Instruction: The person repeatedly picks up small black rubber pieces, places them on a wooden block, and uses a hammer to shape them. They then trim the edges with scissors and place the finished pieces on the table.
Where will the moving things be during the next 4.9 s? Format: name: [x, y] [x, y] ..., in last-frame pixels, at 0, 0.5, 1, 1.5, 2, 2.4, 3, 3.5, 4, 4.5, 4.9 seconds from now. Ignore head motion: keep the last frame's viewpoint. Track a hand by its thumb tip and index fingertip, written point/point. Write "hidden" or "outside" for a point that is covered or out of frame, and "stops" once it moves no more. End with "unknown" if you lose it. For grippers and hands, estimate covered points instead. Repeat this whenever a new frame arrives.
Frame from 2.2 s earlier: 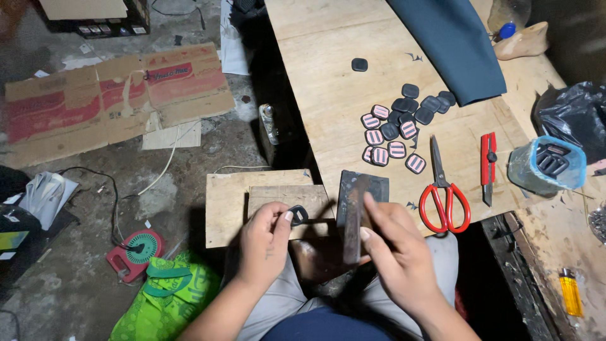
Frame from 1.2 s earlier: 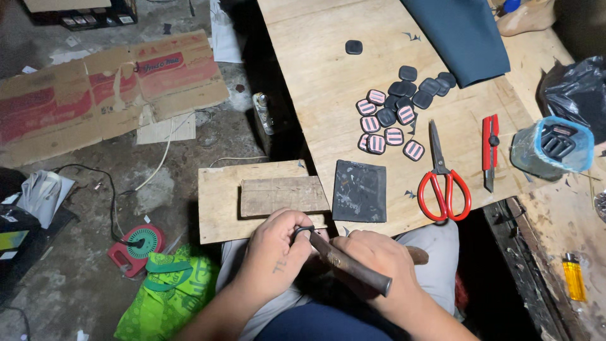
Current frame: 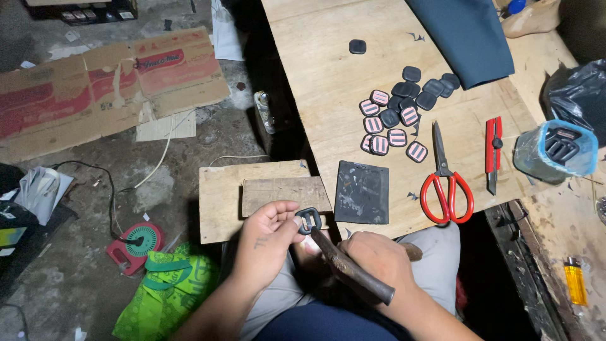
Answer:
hammer with wooden handle: [365, 261] [362, 258] [357, 256] [359, 259] [355, 256] [365, 215] [332, 209] [329, 203] [328, 201] [334, 197] [336, 204]
black slotted rubber buckle piece: [308, 221] [313, 230] [316, 233] [311, 233] [305, 229] [292, 196] stops
left hand: [297, 220]/[299, 208] [303, 233]/[308, 228] [302, 228]/[307, 224] [300, 228]/[313, 223] [299, 223]/[301, 219] [292, 216]/[292, 208] [285, 209]/[284, 206] [285, 211]/[285, 208] [283, 210]/[281, 208] [282, 210]/[282, 205] [281, 211]/[283, 201]
right hand: [336, 267]/[345, 255] [332, 266]/[343, 254] [325, 262]/[335, 252] [332, 261]/[339, 253] [326, 265]/[334, 255] [351, 226]/[361, 208] [317, 218]/[304, 193] [312, 211]/[305, 190] [308, 212]/[304, 199] [322, 208]/[321, 193] [321, 212]/[312, 189]

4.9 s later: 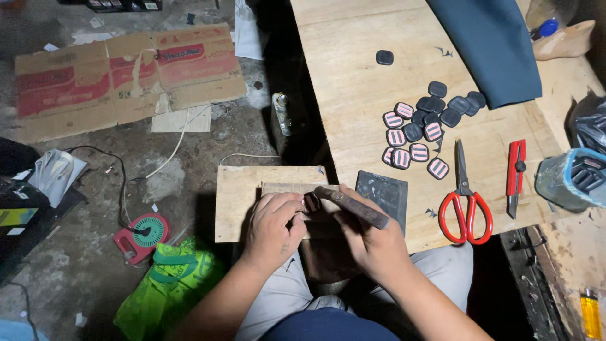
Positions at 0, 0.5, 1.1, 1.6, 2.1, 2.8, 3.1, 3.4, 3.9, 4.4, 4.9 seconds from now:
hammer with wooden handle: [356, 216] [345, 201] [408, 206] [418, 221] [418, 221] [418, 221] [418, 221] [418, 221] [418, 221] [414, 215] [478, 166]
black slotted rubber buckle piece: [311, 202] [307, 199] [309, 198] [354, 251] [360, 249] [355, 256] [355, 250] [354, 248] [485, 186] hidden hidden
left hand: [298, 218]/[301, 208] [307, 220]/[303, 211] [301, 195]/[305, 191] [343, 242]/[346, 230] [348, 259]/[352, 244] [342, 259]/[344, 254] [340, 257]/[341, 249] [342, 249]/[346, 238] [316, 184]/[309, 185] stops
right hand: [339, 222]/[332, 199] [326, 207]/[320, 188] [393, 212]/[400, 186] [370, 249]/[364, 242] [378, 255]/[374, 244] [373, 257]/[367, 249] [372, 255]/[365, 247] [368, 259]/[367, 247] [501, 197]/[499, 191] [421, 211]/[426, 198] [463, 166]/[478, 157]

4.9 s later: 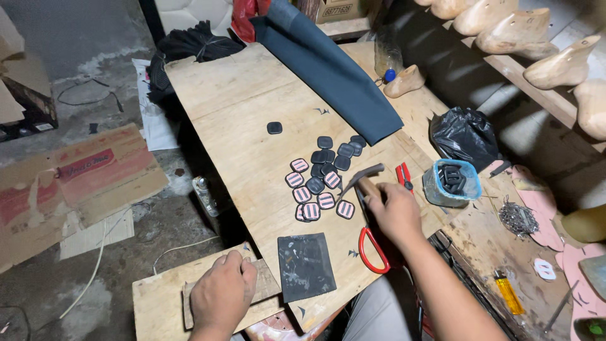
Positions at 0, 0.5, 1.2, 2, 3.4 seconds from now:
black rounded square rubber piece: [315, 186] [315, 186] [294, 303] [255, 287] [260, 289]
red-handled scissors: [373, 237] [373, 237] [373, 237] [355, 273] [310, 331]
left hand: [245, 262]/[236, 269] [246, 263]/[238, 270] [293, 312]/[288, 279] [248, 287]/[249, 278] [250, 287]/[255, 277]
right hand: [369, 199]/[379, 187] [328, 188]/[326, 175] [303, 300]/[300, 289] [355, 305]/[349, 276] outside

